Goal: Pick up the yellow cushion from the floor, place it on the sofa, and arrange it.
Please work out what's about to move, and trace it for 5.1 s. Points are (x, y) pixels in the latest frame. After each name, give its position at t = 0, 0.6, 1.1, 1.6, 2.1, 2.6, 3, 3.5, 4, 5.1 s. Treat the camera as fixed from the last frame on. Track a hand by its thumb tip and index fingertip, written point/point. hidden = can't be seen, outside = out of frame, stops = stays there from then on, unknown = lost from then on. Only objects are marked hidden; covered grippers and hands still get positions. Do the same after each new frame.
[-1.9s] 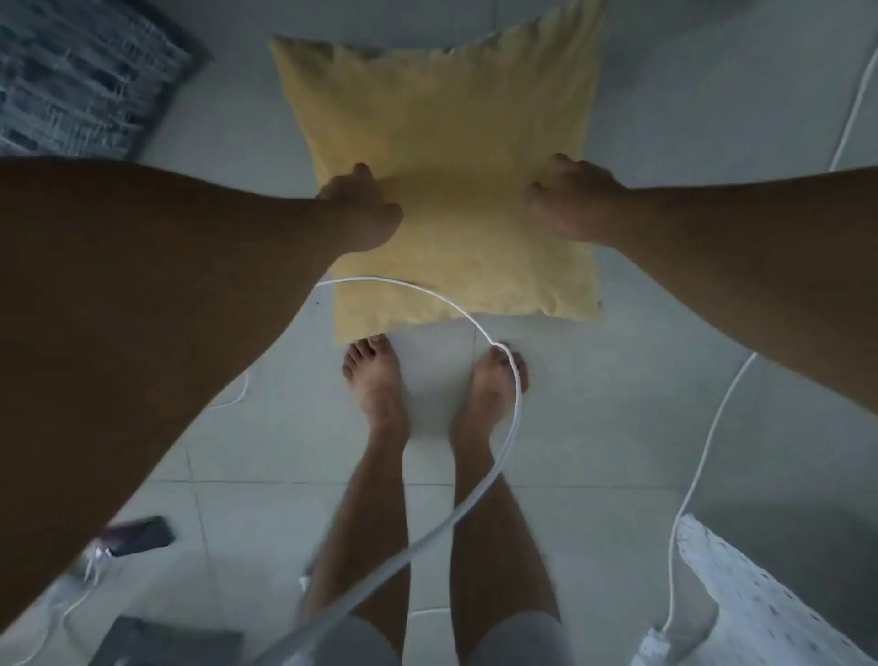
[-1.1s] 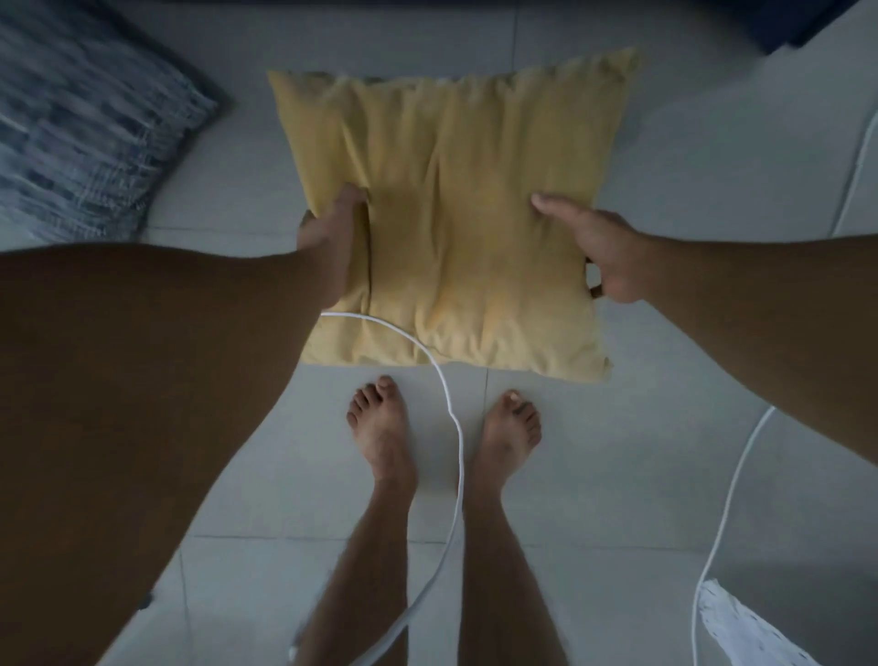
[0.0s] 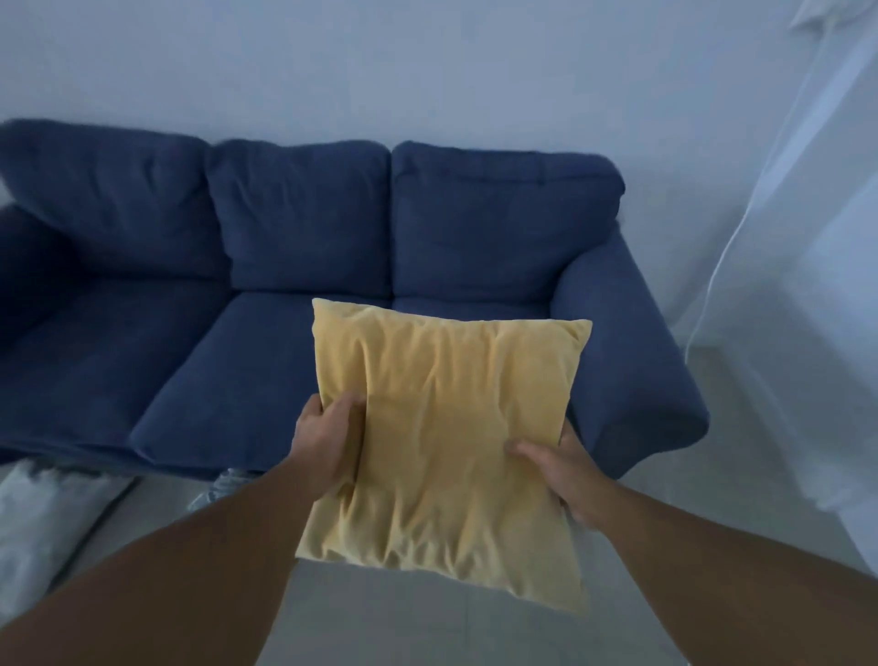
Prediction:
yellow cushion: (446, 446) (505, 318) (521, 259) (500, 257) (490, 256) (483, 265) (480, 277) (476, 280) stops
left hand: (353, 393)/(342, 396) (399, 187)/(382, 243) (440, 95)/(420, 167) (423, 140)/(420, 178) (444, 166)/(436, 192) (446, 197)/(439, 206) (442, 220)/(438, 221) (430, 226)/(426, 232) (429, 200)/(421, 212) (487, 213)/(479, 202)
right hand: (501, 440)/(532, 412) (612, 298)/(653, 268) (653, 204)/(669, 195) (562, 217)/(609, 201) (539, 210)/(571, 211) (528, 240)/(551, 226) (517, 256)/(542, 245) (526, 259)/(541, 257) (537, 220)/(550, 225) (495, 216)/(496, 205)

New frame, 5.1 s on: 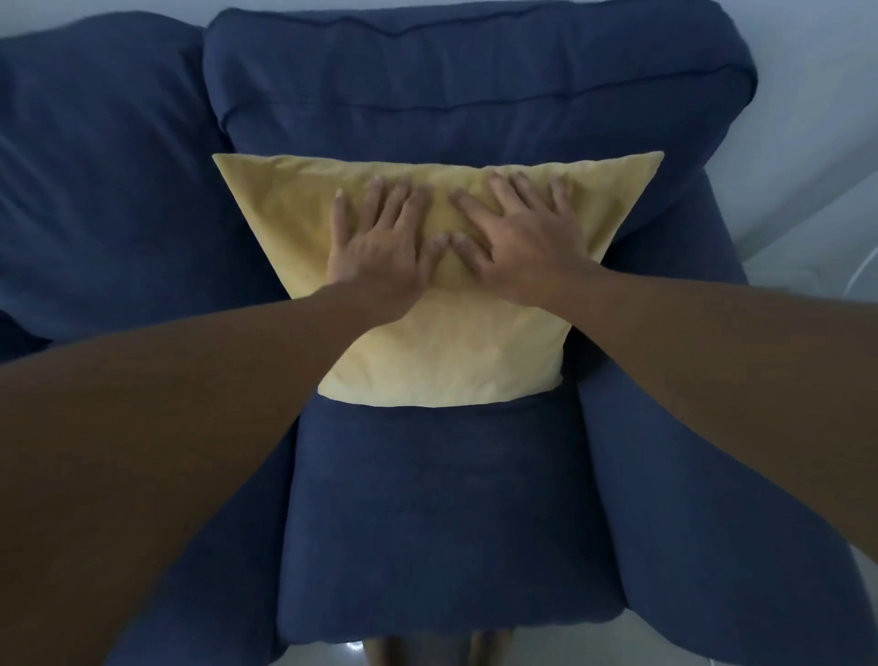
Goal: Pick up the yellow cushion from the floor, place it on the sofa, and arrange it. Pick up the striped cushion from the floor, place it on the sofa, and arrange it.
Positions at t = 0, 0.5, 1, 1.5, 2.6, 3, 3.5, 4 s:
left hand: (438, 228)/(418, 183) (259, 196)/(209, 194) (389, 397)/(351, 350) (402, 344)/(388, 278) outside outside outside outside
right hand: (457, 234)/(458, 188) (637, 188)/(690, 183) (490, 397)/(501, 341) (525, 357)/(519, 288) (61, 640)/(25, 548) outside outside outside

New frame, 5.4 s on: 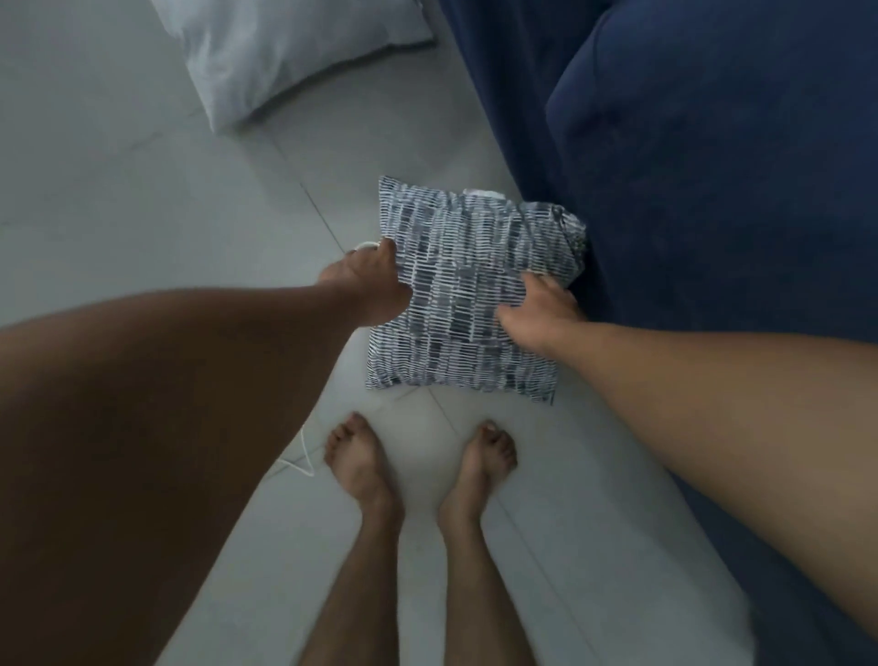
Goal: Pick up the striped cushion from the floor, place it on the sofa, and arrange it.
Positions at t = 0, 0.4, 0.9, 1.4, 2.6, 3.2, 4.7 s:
black and white striped cushion: (466, 288) (469, 289) (458, 291) (405, 243) hidden hidden hidden
left hand: (403, 287)/(392, 260) (412, 265)/(389, 270) (404, 246)/(380, 270) (338, 205)/(285, 224) unknown
right hand: (500, 304)/(524, 269) (510, 297)/(537, 280) (479, 289)/(524, 290) (453, 211)/(454, 179) unknown

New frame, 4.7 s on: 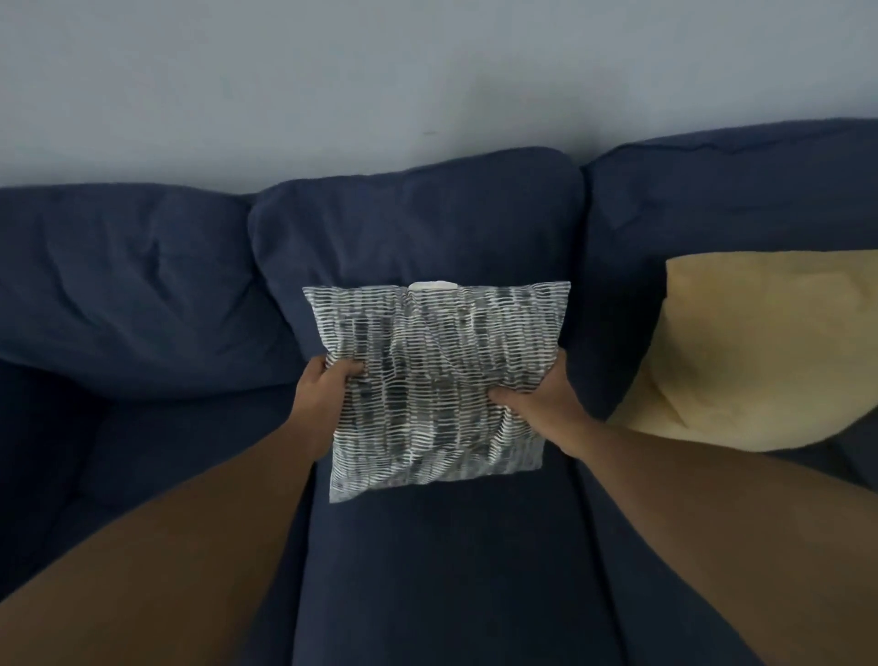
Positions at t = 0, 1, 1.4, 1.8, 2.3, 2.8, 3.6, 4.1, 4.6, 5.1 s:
black and white striped cushion: (436, 384) (432, 374) (432, 366) stops
left hand: (356, 365)/(352, 362) (345, 352)/(349, 365) (341, 321)/(341, 322) (346, 297)/(351, 299) (400, 318)/(394, 292) (323, 321)/(311, 314) (348, 327)/(348, 336) (334, 301)/(297, 292) (431, 337)/(418, 300) (373, 313)/(365, 310)
right hand: (484, 393)/(529, 343) (485, 373)/(526, 342) (521, 312)/(531, 311) (513, 308)/(522, 285) (460, 320)/(460, 289) (556, 323)/(583, 308) (510, 348)/(544, 321) (521, 323)/(559, 303) (464, 337)/(463, 300) (540, 288)/(540, 293)

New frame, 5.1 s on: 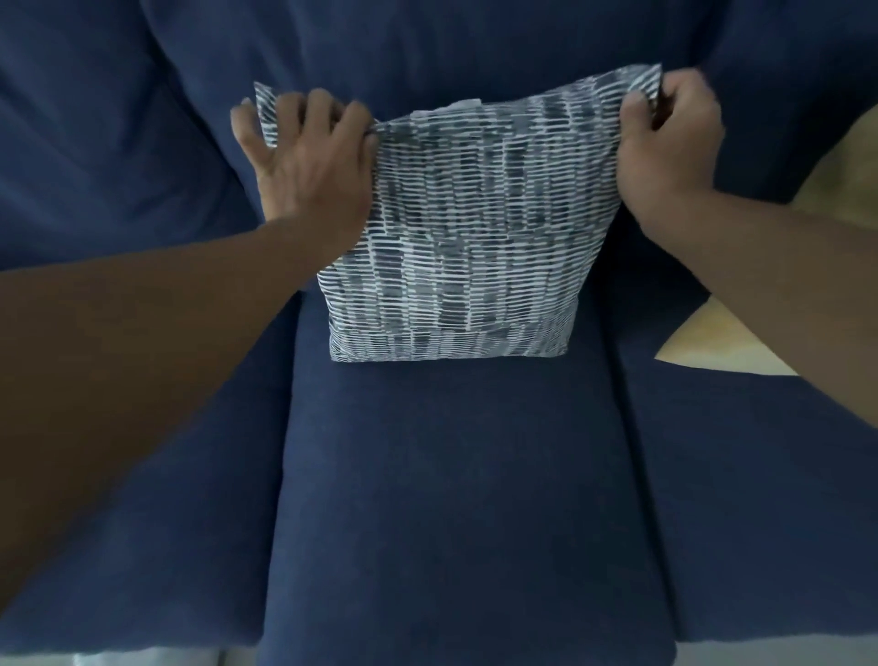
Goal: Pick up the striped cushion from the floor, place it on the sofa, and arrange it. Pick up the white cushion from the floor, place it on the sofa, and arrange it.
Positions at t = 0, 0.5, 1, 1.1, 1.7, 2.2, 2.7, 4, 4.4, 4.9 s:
left hand: (356, 128)/(343, 132) (327, 125)/(322, 129) (319, 82)/(309, 94) (325, 75)/(317, 85) (494, 286)/(501, 204) (361, 280)/(302, 209) (281, 452)/(273, 420) outside outside outside
right hand: (645, 95)/(643, 106) (638, 60)/(628, 72) (640, 111)/(636, 135) (645, 112)/(633, 139) (503, 296)/(533, 223) (603, 291)/(642, 239) (407, 439)/(433, 421) outside outside outside

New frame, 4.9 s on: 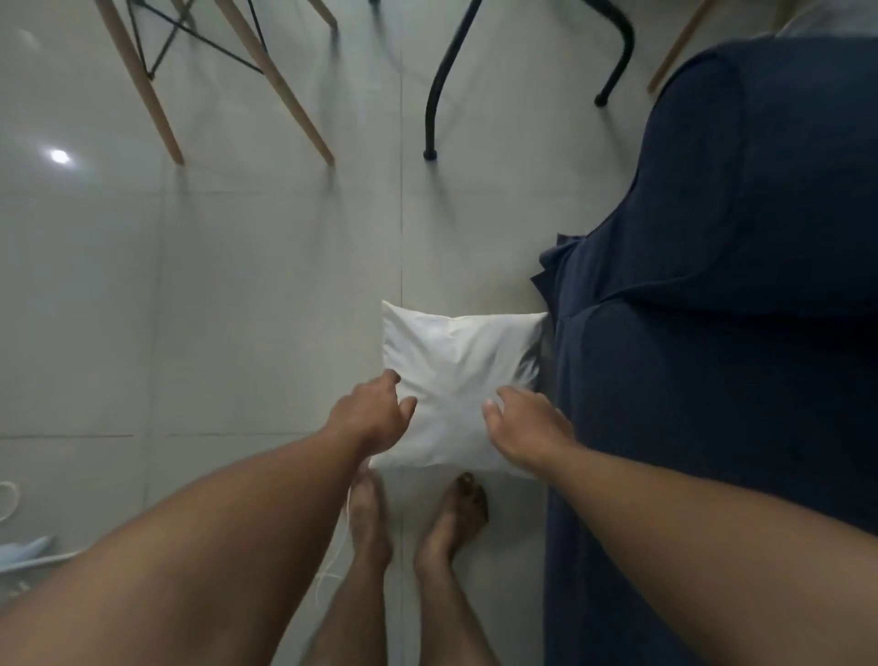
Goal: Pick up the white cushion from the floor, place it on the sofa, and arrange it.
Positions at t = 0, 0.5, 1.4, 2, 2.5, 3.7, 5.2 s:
white cushion: (456, 389) (456, 389) (426, 388) (407, 365) (382, 335) (752, 259) outside
left hand: (412, 394)/(393, 375) (402, 381)/(387, 371) (381, 362)/(359, 369) (356, 333)/(343, 340) (299, 283)/(289, 296) outside outside
right hand: (491, 398)/(501, 398) (494, 376)/(506, 380) (455, 368)/(486, 386) (450, 342)/(488, 351) (442, 288)/(489, 299) outside outside

